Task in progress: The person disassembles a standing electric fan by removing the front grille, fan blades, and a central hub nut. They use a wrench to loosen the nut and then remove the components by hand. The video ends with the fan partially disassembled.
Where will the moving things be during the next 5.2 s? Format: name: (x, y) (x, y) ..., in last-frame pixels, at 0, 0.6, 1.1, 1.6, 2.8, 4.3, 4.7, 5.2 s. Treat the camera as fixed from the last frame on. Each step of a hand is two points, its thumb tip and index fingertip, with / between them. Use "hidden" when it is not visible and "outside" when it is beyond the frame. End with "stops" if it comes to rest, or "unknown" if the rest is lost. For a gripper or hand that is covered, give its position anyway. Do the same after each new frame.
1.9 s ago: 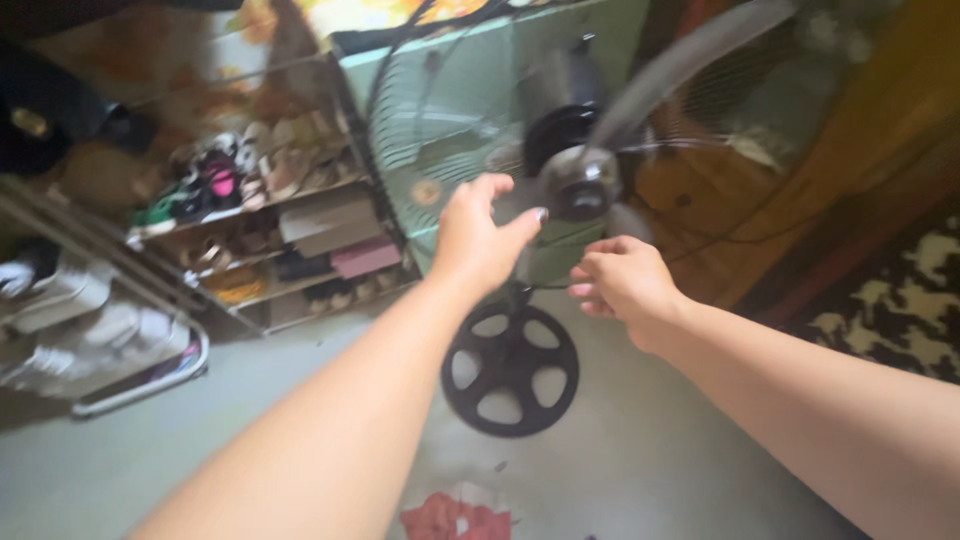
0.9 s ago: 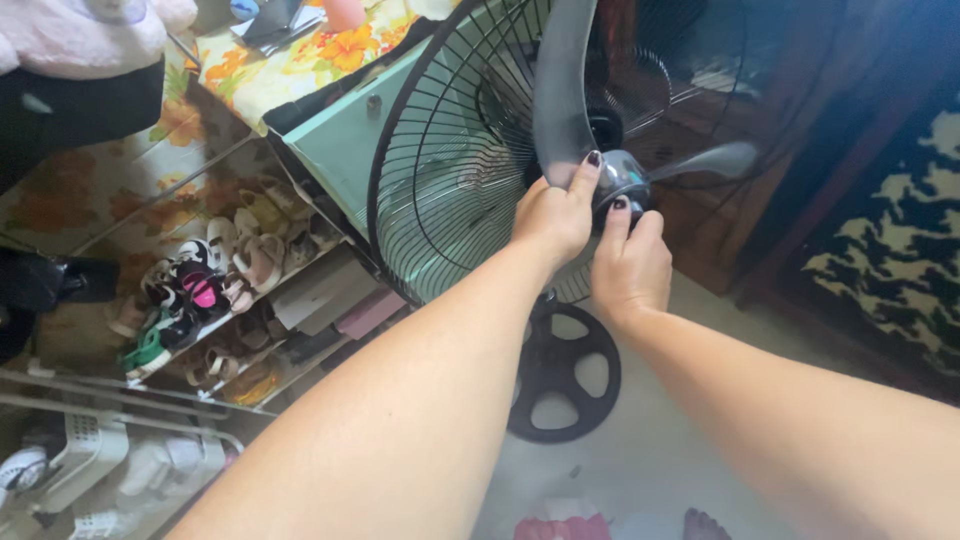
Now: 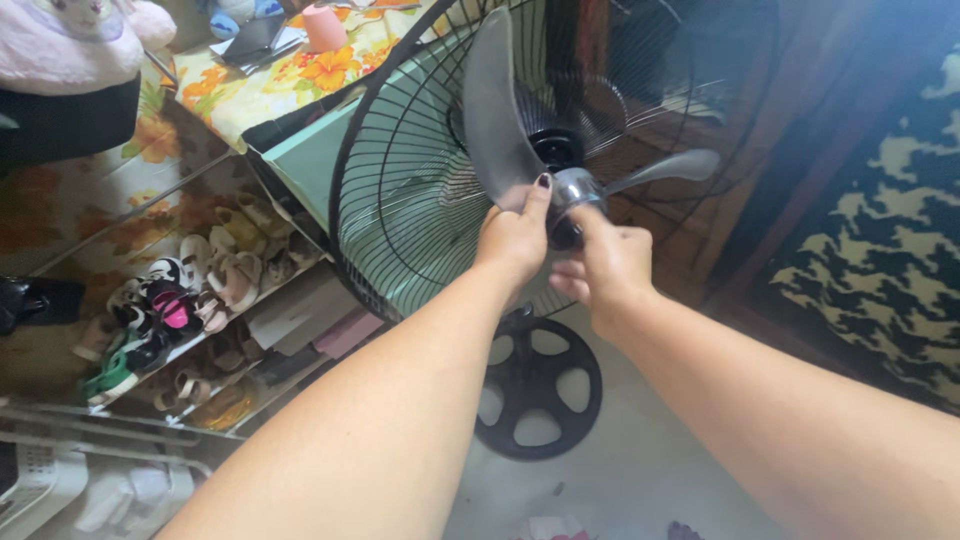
translucent grey fan blade: (573, 195) (573, 203) (569, 206) (569, 204) (565, 202) (557, 204) stops
right hand: (582, 214)/(587, 238) (580, 239)/(577, 251) (601, 238)/(584, 264) (572, 248)/(592, 252) (561, 241)/(585, 242) (563, 237)/(563, 257) (573, 234)/(557, 258) (563, 243)/(564, 267)

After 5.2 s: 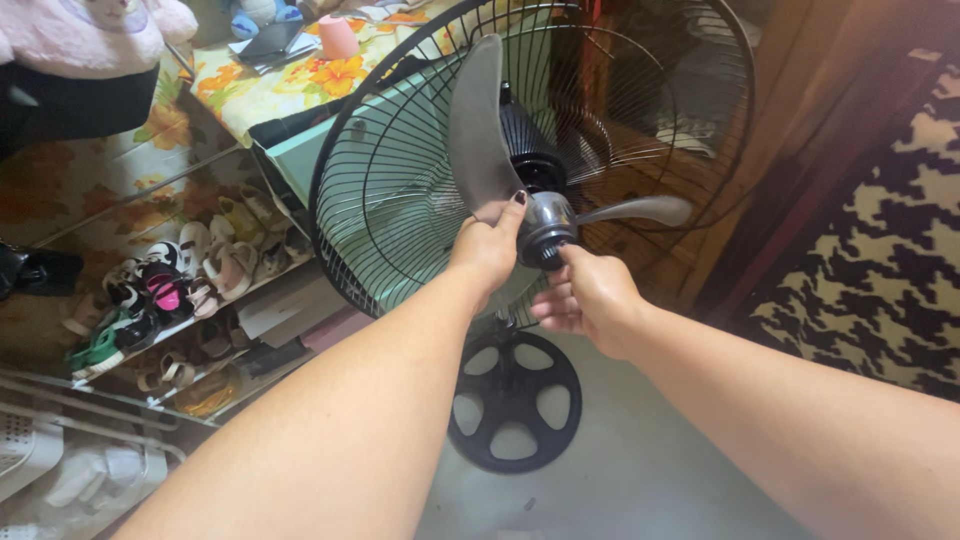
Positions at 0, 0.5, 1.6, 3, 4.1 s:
black blade cap nut: (554, 253) (553, 250) (546, 260) (324, 517) outside
translucent grey fan blade: (547, 218) (548, 215) (545, 214) (499, 238) (499, 238)
left hand: (519, 196)/(527, 213) (519, 196)/(528, 212) (517, 195)/(524, 212) (309, 533)/(308, 524) outside
right hand: (552, 252)/(552, 276) (547, 256)/(551, 278) (565, 251)/(538, 285) outside/(328, 509) outside

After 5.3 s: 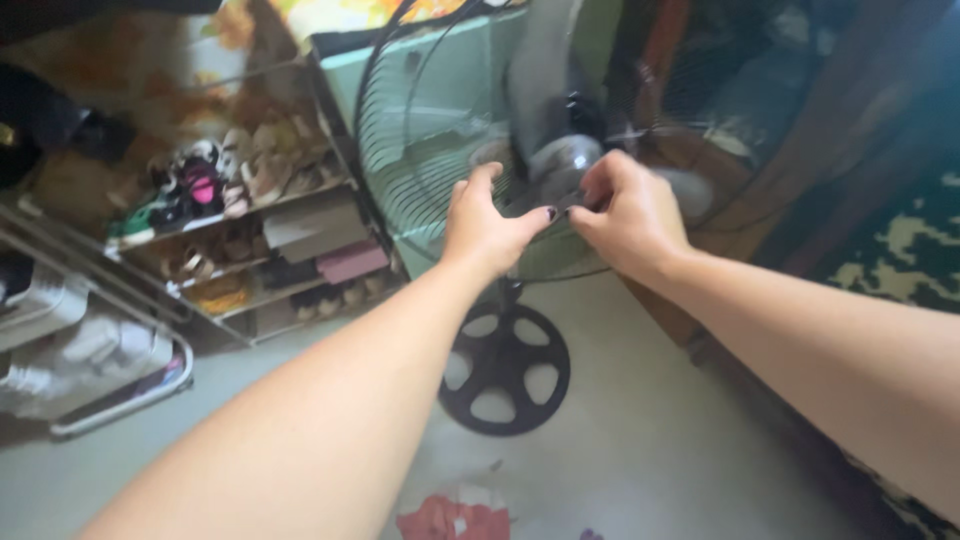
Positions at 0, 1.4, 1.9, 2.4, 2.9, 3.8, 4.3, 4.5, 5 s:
translucent grey fan blade: (567, 168) (553, 167) (556, 179) (555, 182) (551, 196) (302, 412) outside outside outside
left hand: (541, 215)/(492, 168) (532, 147)/(521, 144) (531, 156)/(531, 158) (529, 163)/(529, 171) (525, 177)/(525, 181) (253, 440)/(230, 430) outside outside outside
right hand: (574, 214)/(590, 186) (560, 197)/(561, 139) (562, 205)/(559, 146) (571, 209)/(558, 151) (561, 230)/(561, 176) (301, 415)/(315, 373) outside/(252, 539) outside outside

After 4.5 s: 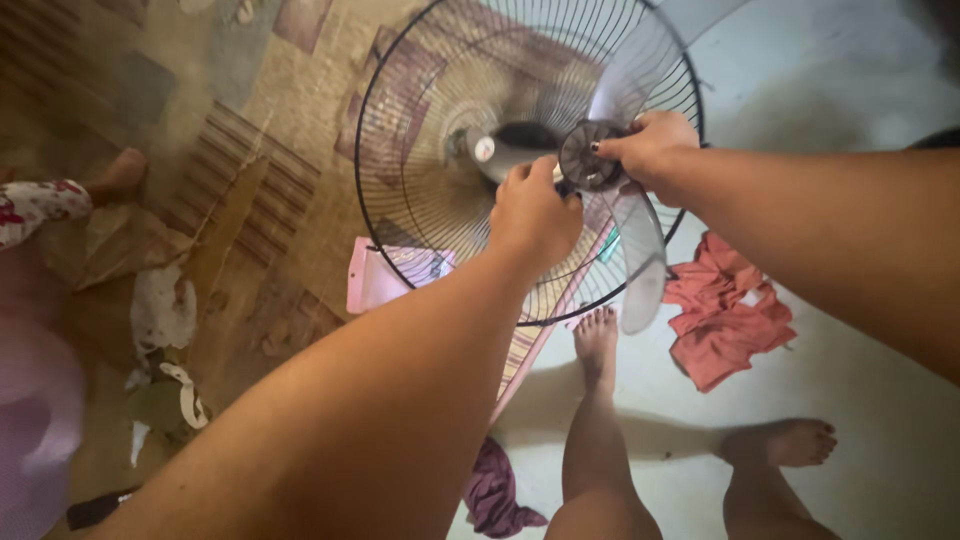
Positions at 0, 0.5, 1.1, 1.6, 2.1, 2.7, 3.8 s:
translucent grey fan blade: (594, 154) (578, 139) (493, 123) hidden hidden hidden hidden
left hand: (574, 199)/(554, 161) (583, 199)/(561, 161) (692, 106)/(670, 56) outside unknown
right hand: (601, 145)/(620, 143) (589, 138)/(602, 145) (719, 75)/(722, 77) outside unknown

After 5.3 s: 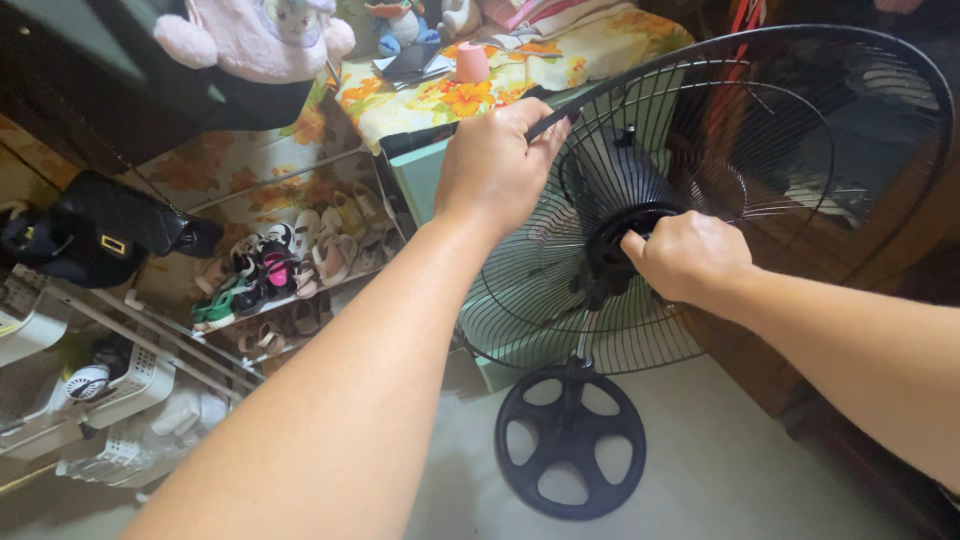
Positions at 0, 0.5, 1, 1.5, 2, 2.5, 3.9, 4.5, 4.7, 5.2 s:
black rear grille lock nut: (636, 246) (639, 247) (638, 248) (646, 239) (618, 246) (610, 263) (600, 260) (606, 260) (613, 263) (619, 261)
black standing fan with rear grille: (627, 204) (626, 205) (624, 207) (627, 189) (592, 198) (588, 217) (586, 219) (590, 216) (597, 217) (602, 215)
left hand: (567, 122)/(556, 125) (552, 121)/(548, 126) (555, 131)/(543, 121) (617, 239)/(613, 234) (607, 235)/(590, 276) (590, 249)/(580, 284) (583, 250)/(594, 292) (590, 249)/(592, 291) (596, 248)/(592, 290) (591, 249)/(609, 283)
right hand: (626, 236)/(670, 258) (640, 233)/(631, 265) (635, 237)/(641, 261) (630, 229)/(634, 265) (627, 238)/(617, 278) (612, 252)/(596, 290) (608, 253)/(604, 295) (613, 250)/(606, 293) (618, 251)/(604, 290) (627, 296)/(615, 289)

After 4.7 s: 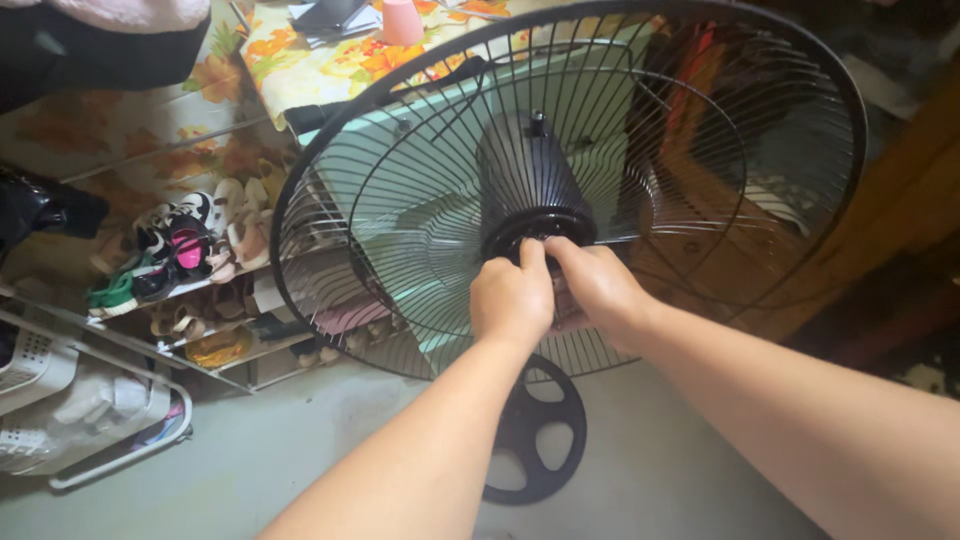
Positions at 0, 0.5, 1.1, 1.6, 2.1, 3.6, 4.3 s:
black standing fan with rear grille: (535, 198) (542, 197) (544, 196) (533, 195) (518, 201) stops
left hand: (527, 236)/(523, 279) (523, 236)/(540, 272) (522, 239)/(545, 274) (529, 236)/(511, 268) (518, 245)/(519, 272) (516, 228)/(522, 275) (515, 229)/(524, 278)
right hand: (550, 241)/(533, 280) (556, 290)/(546, 279) (571, 286)/(557, 273) (582, 245)/(543, 276) (545, 246)/(518, 279) (541, 230)/(545, 269) (535, 232)/(537, 274)

